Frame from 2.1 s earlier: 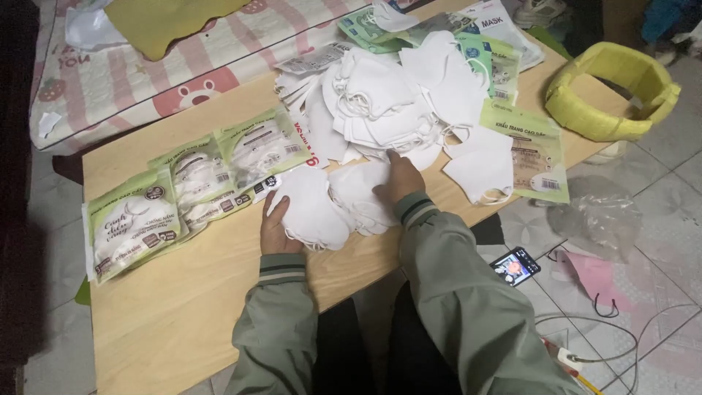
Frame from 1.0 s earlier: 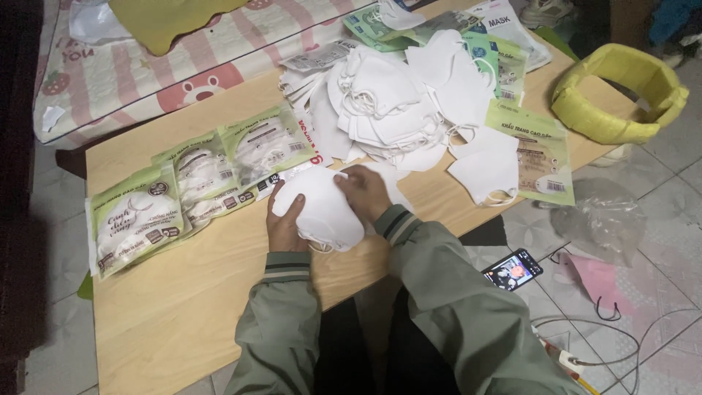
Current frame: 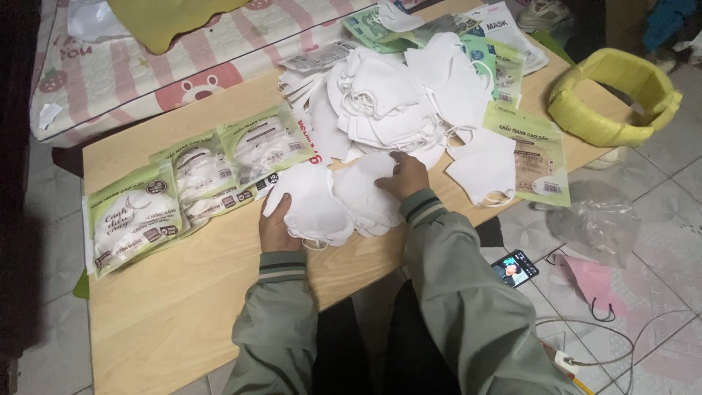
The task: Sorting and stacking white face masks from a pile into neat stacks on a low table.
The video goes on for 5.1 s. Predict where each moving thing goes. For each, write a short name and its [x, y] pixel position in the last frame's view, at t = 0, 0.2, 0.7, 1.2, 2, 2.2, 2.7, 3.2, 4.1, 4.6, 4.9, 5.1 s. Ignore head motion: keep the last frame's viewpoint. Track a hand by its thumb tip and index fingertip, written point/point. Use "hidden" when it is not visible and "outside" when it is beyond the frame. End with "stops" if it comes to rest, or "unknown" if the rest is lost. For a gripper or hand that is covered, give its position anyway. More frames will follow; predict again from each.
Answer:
stack of white face masks: [310, 205] [307, 207] [312, 219] [317, 211] [320, 212] [318, 213] [316, 217] [316, 215] [317, 216] [318, 222] stops
white face mask: [365, 187] [374, 162] [323, 197] hidden hidden hidden hidden hidden hidden hidden hidden hidden
white face mask: hidden hidden hidden [366, 196] [369, 174] [362, 163] [317, 208] hidden hidden hidden hidden hidden
white face mask: hidden hidden hidden hidden hidden hidden hidden [363, 200] [362, 201] [350, 183] [323, 214] [323, 216]
left hand: [287, 196]/[276, 182] [288, 197]/[266, 191] [279, 189]/[273, 183] [297, 196]/[250, 185] [287, 199]/[284, 191] [288, 199]/[286, 193] [292, 198]/[287, 195] [290, 200]/[259, 183] [291, 201]/[286, 192] [290, 199]/[287, 192] [295, 199]/[294, 195] [294, 200]/[292, 197]
right hand: [380, 182]/[394, 155] [382, 161]/[396, 137] [337, 187]/[348, 160] [372, 181]/[382, 166] [389, 152]/[391, 148] [394, 143]/[394, 140] [334, 184]/[336, 179] [373, 194]/[386, 175] [386, 178]/[383, 171] [385, 153]/[384, 148] [345, 184]/[342, 179] [351, 182]/[348, 178]

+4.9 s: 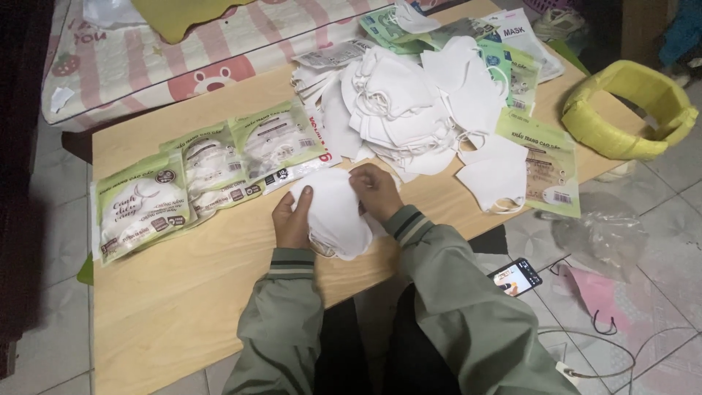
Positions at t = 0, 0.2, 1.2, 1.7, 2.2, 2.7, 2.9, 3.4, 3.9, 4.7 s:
white face mask: hidden hidden [369, 177] [342, 193] hidden hidden hidden hidden hidden hidden
white face mask: hidden hidden hidden hidden [371, 199] [371, 198] [376, 171] [337, 196] hidden hidden
white face mask: hidden hidden hidden hidden hidden hidden hidden hidden [371, 198] [372, 165]
left hand: [304, 191]/[303, 188] [303, 193]/[301, 190] [303, 195]/[301, 185] [296, 188]/[302, 186] [300, 193]/[297, 188] [301, 194]/[268, 174] [303, 195]/[302, 185] [297, 186]/[305, 187] [298, 193]/[296, 190] [295, 194]/[292, 187]
right hand: [354, 179]/[351, 174] [360, 177]/[358, 173] [395, 158]/[392, 152] [374, 166]/[373, 159] [376, 180]/[377, 172] [387, 184]/[390, 176] [397, 152]/[401, 147] [363, 166]/[365, 163] [374, 177]/[378, 169] [394, 149]/[403, 129]

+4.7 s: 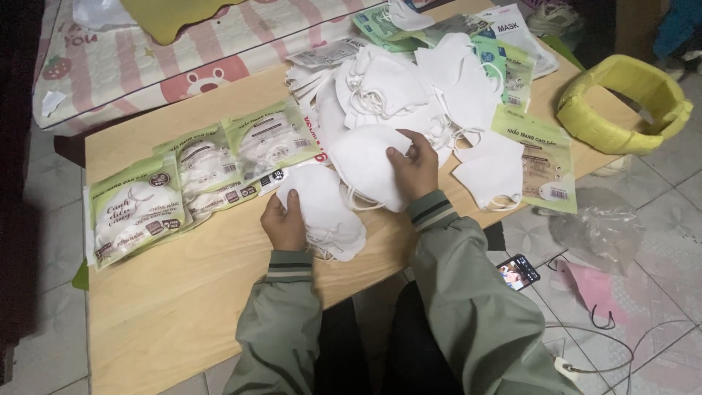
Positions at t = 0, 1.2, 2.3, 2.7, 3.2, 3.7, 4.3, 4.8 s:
stack of white face masks: [326, 215] [334, 214] [284, 198] [309, 201] stops
white face mask: [370, 165] [332, 186] hidden hidden hidden hidden hidden hidden
small stack of white face masks: hidden hidden [393, 173] [416, 173] [411, 173] [408, 192] stops
white face mask: hidden hidden hidden hidden hidden [372, 165] [357, 184] [330, 196]
left hand: [293, 194]/[289, 187] [294, 191]/[302, 181] [276, 190]/[273, 172] [301, 195]/[290, 170] [299, 195]/[299, 181] [293, 195]/[292, 182] [290, 199]/[292, 186] [287, 197]/[292, 187]
right hand: [392, 148]/[400, 128] [365, 157]/[363, 154] [355, 205]/[353, 187] [382, 161]/[392, 151] [393, 167]/[399, 154] [396, 150]/[395, 145] [369, 162]/[367, 148] [350, 185]/[348, 172]

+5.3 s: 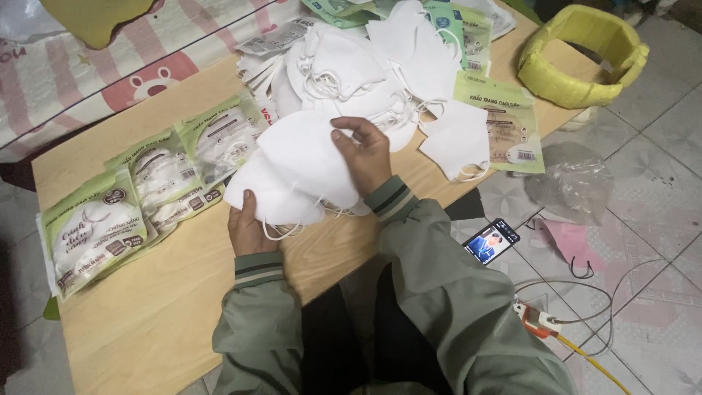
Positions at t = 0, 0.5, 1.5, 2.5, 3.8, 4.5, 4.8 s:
stack of white face masks: [269, 194] [279, 201] [280, 202] [286, 198] [280, 201] [287, 203] [290, 205]
white face mask: [308, 156] [282, 195] hidden hidden hidden hidden hidden
white face mask: hidden hidden [339, 161] [293, 177] hidden hidden hidden
white face mask: hidden hidden hidden hidden [325, 147] [307, 151] [287, 177]
left hand: [246, 193]/[248, 185] [261, 193]/[250, 188] [257, 193]/[248, 183] [242, 187]/[254, 184] [255, 200]/[248, 191] [245, 194]/[252, 191] [228, 192]/[250, 184]
right hand: [335, 134]/[335, 123] [302, 173]/[297, 153] [355, 170]/[371, 139] [313, 169]/[318, 138] [347, 137]/[350, 122] [325, 147]/[326, 130] [311, 163]/[313, 146]

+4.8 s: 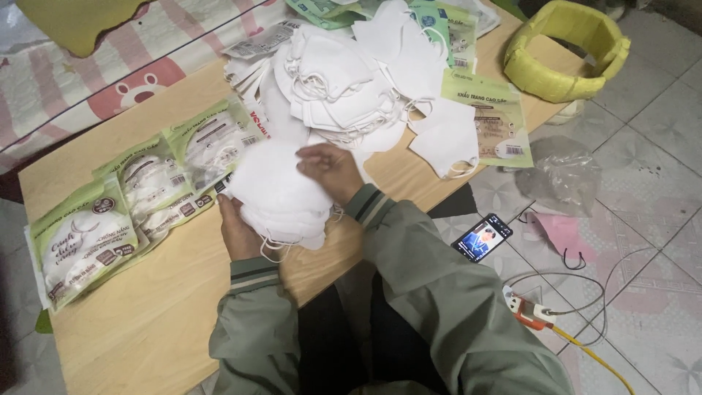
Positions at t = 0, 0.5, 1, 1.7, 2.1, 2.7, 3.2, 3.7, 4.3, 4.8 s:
stack of white face masks: [279, 206] [278, 199] [275, 195] [276, 205] [286, 218] [276, 196] [279, 206] [284, 208] [287, 199] [262, 200]
white face mask: hidden [327, 171] [323, 166] [280, 196] hidden hidden hidden hidden hidden hidden
left hand: [215, 195]/[237, 187] [249, 199]/[237, 189] [247, 195]/[236, 187] [250, 203]/[242, 198] [266, 203]/[249, 187] [224, 197]/[252, 197] [241, 207]/[263, 194] [238, 202]/[261, 201] [316, 238]/[296, 195] [259, 202]/[253, 183]
right hand: [298, 164]/[299, 147] [343, 181]/[352, 155] [344, 175]/[344, 163] [295, 188]/[285, 181] [302, 192]/[276, 156] [300, 218]/[298, 193] [299, 203]/[298, 198] [302, 209]/[297, 198] [315, 223]/[306, 199] [313, 199]/[297, 167]

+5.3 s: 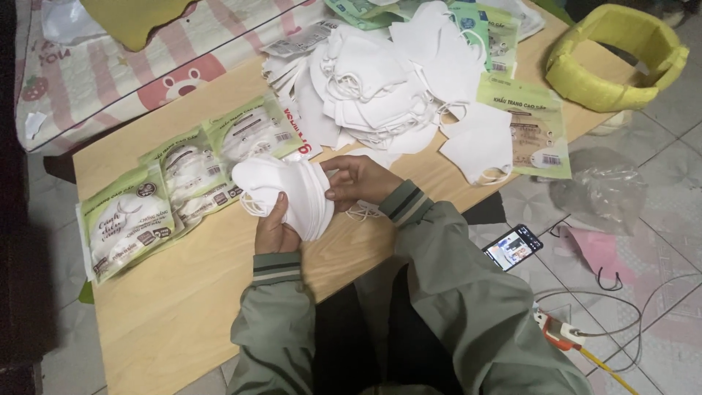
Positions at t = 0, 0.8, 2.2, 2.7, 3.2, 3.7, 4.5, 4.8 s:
right hand: [331, 196]/[320, 169] [320, 196]/[317, 183] [323, 186]/[316, 165] [320, 187]/[311, 166] [318, 186]/[312, 174] [320, 190]/[312, 175] [323, 194]/[309, 180] [320, 187]/[312, 178]

